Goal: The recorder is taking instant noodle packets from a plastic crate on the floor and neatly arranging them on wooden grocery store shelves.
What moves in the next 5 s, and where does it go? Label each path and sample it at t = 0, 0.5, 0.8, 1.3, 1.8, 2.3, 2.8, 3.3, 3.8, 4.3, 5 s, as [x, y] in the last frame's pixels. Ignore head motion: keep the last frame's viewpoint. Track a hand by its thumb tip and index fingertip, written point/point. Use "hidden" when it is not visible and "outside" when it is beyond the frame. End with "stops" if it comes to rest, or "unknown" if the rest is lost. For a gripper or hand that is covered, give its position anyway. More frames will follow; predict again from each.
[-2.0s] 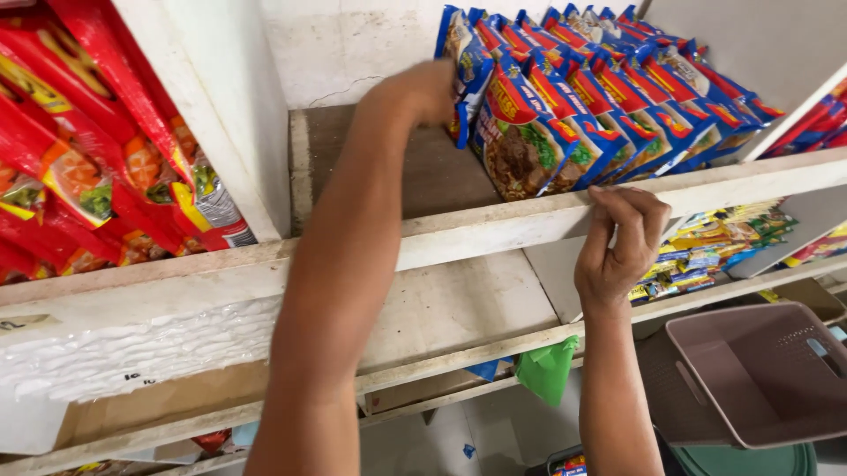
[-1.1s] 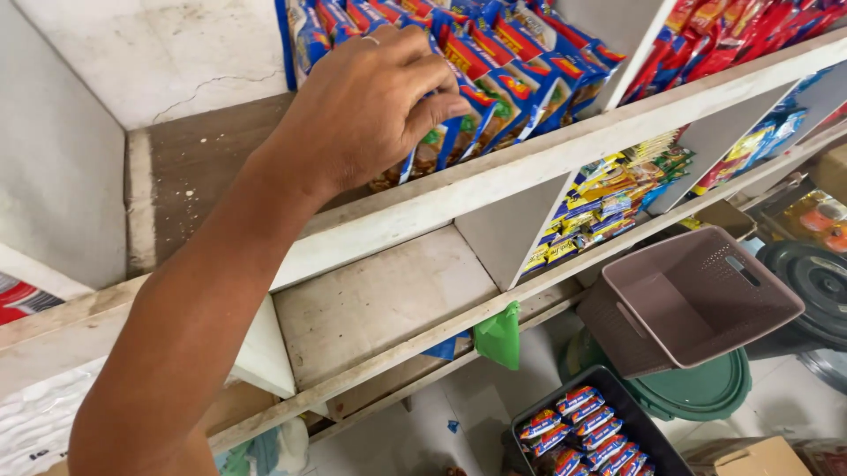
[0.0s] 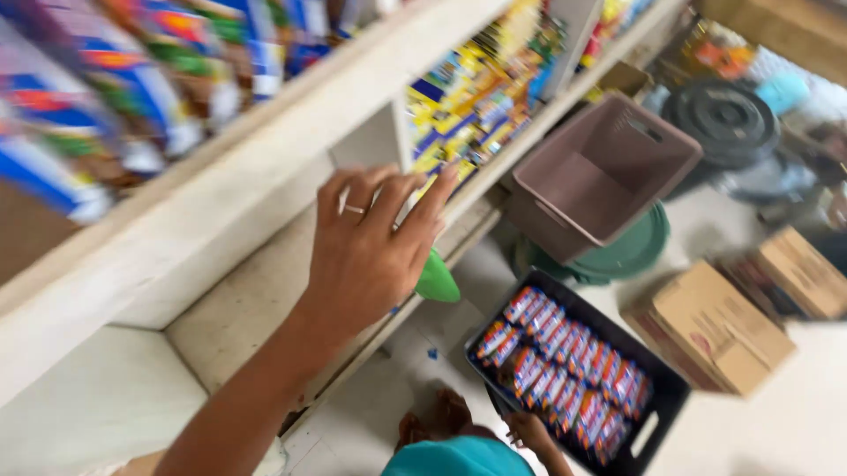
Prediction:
blue instant noodle packet: hidden [513, 362] [513, 362] [513, 362] [511, 362] [514, 352] [493, 364] [486, 367] [480, 371] [470, 371] [479, 364]
left hand: [429, 222]/[447, 174] [485, 386]/[491, 364] [482, 401]/[488, 371] [480, 396]/[485, 376] [473, 399]/[476, 382] [483, 383]/[479, 367] [499, 368]/[491, 365] [489, 368]/[481, 369] [483, 372]/[477, 374] [471, 371]/[467, 374] [480, 373]/[475, 362]
right hand: [507, 416]/[502, 420] [527, 398]/[521, 398] [555, 404]/[552, 404] [509, 370]/[509, 368] [480, 363]/[487, 351] [517, 368]/[517, 362] [518, 388]/[513, 378] [596, 426]/[610, 424] [581, 418]/[611, 417] [578, 415]/[597, 404] [538, 403]/[557, 392]

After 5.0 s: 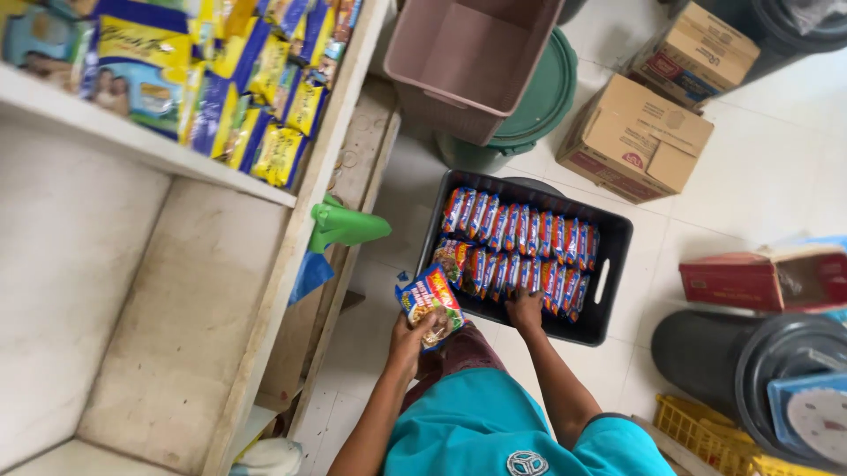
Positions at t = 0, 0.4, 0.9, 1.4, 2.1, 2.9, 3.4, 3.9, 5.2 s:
blue instant noodle packet: [430, 304] [413, 288] [391, 292] [369, 314] [362, 332] [255, 365] hidden outside outside
left hand: [433, 314]/[426, 303] [419, 306]/[407, 291] [349, 300]/[355, 293] [325, 318]/[331, 311] [298, 347]/[313, 351] outside/[138, 453] unknown
right hand: [505, 301]/[519, 284] [465, 281]/[434, 277] [403, 306]/[405, 282] [380, 312]/[376, 289] [375, 285]/[379, 294] [350, 355]/[286, 295] unknown

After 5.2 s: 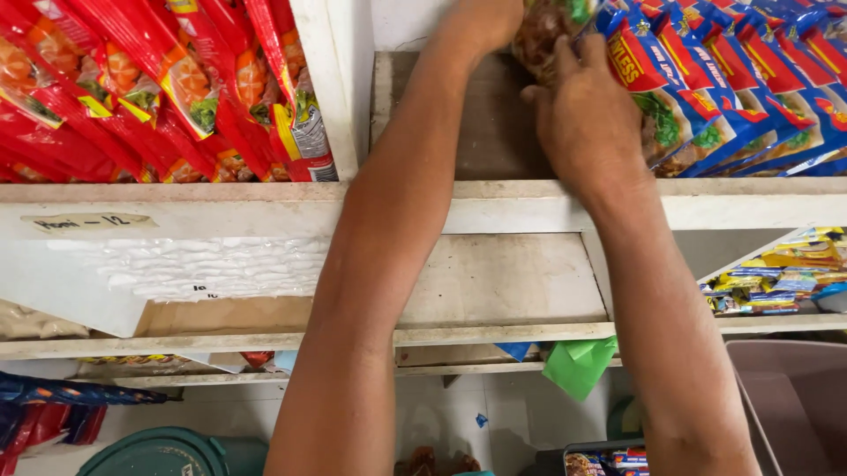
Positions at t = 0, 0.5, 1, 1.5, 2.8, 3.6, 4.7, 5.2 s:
blue instant noodle packet: [553, 29] [561, 36] [547, 51] [545, 15] [547, 13] [570, 22] [591, 43] [572, 44]
left hand: [511, 8]/[510, 10] [525, 59]/[541, 14] [519, 36]/[522, 27] [531, 31]/[539, 25] [531, 50]/[532, 45] [537, 14]/[516, 25] [562, 69]/[555, 51] [531, 43]/[528, 25]
right hand: [528, 95]/[554, 50] [517, 124]/[531, 73] [577, 58]/[572, 50] outside outside [707, 9]/outside [640, 190]/[638, 181] [642, 190]/[638, 180]

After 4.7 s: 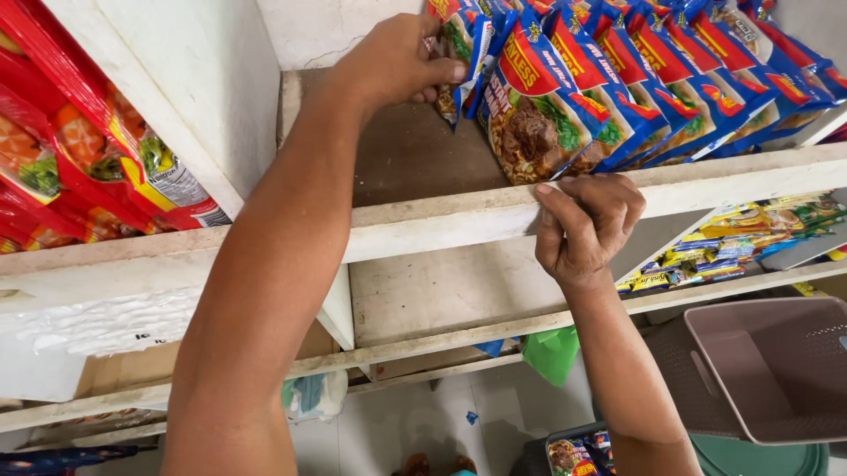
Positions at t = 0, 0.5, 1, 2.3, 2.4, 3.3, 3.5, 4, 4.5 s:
blue instant noodle packet: [461, 56] [455, 54] [456, 52] [450, 95] stops
left hand: [462, 74]/[456, 54] [431, 47]/[428, 27] [445, 74]/[443, 39] unknown
right hand: [546, 197]/[541, 189] [547, 197]/[541, 188] [552, 198]/[545, 188] [540, 248]/[545, 219] [525, 303]/[524, 276] outside outside outside outside

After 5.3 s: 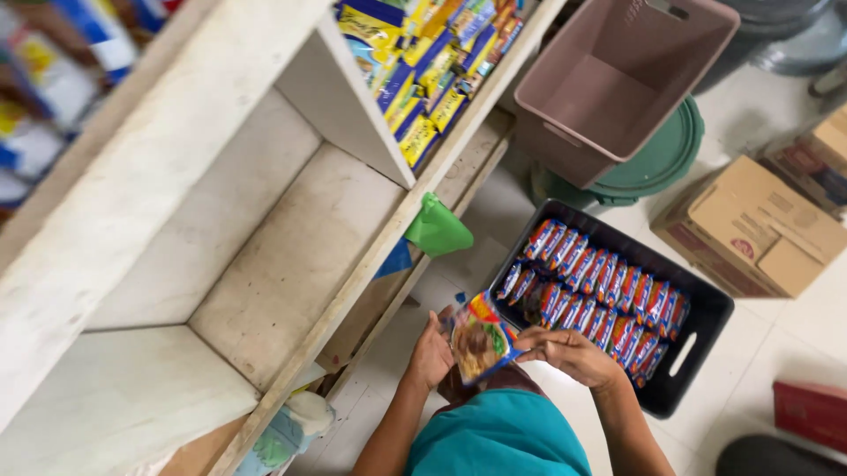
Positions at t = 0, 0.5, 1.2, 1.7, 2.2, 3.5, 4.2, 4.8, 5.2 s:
blue instant noodle packet: [479, 338] [452, 340] [433, 352] [401, 363] [390, 370] [332, 354] [371, 369] outside outside
left hand: [438, 314]/[458, 309] [440, 333]/[441, 320] [394, 337]/[404, 337] [360, 351]/[374, 348] [351, 365]/[370, 352] [323, 396]/[311, 359] [368, 398]/[352, 367] outside outside
right hand: [547, 342]/[521, 346] [486, 318]/[473, 297] [441, 334]/[444, 328] [403, 355]/[415, 334] [394, 354]/[397, 344] [386, 369]/[359, 327] [412, 369]/[391, 346] [181, 324]/[161, 336] outside

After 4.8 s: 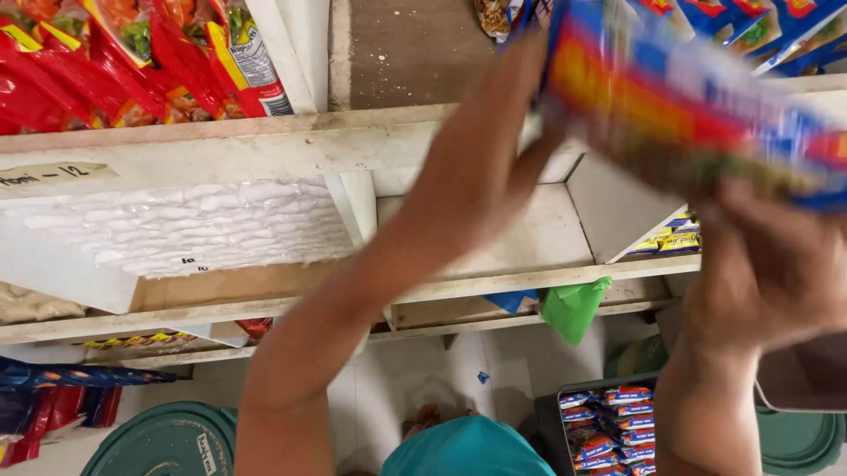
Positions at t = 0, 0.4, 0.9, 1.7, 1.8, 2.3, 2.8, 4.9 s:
blue instant noodle packet: [695, 112] [590, 31] [559, 32] [549, 53] [543, 53] [543, 65] [525, 87] [525, 87]
left hand: [569, 136]/[551, 74] outside [516, 17]/[508, 4] [521, 51]/[505, 20] [510, 9]/[489, 31] [514, 100]/[494, 74] [525, 67]/[501, 48] unknown
right hand: [701, 211]/[732, 209] [601, 83]/[605, 42] [573, 66]/[576, 34] [537, 138]/[572, 108] [540, 139]/[568, 113] [543, 142]/[552, 126] [619, 312]/[618, 304] [475, 382]/[470, 387]

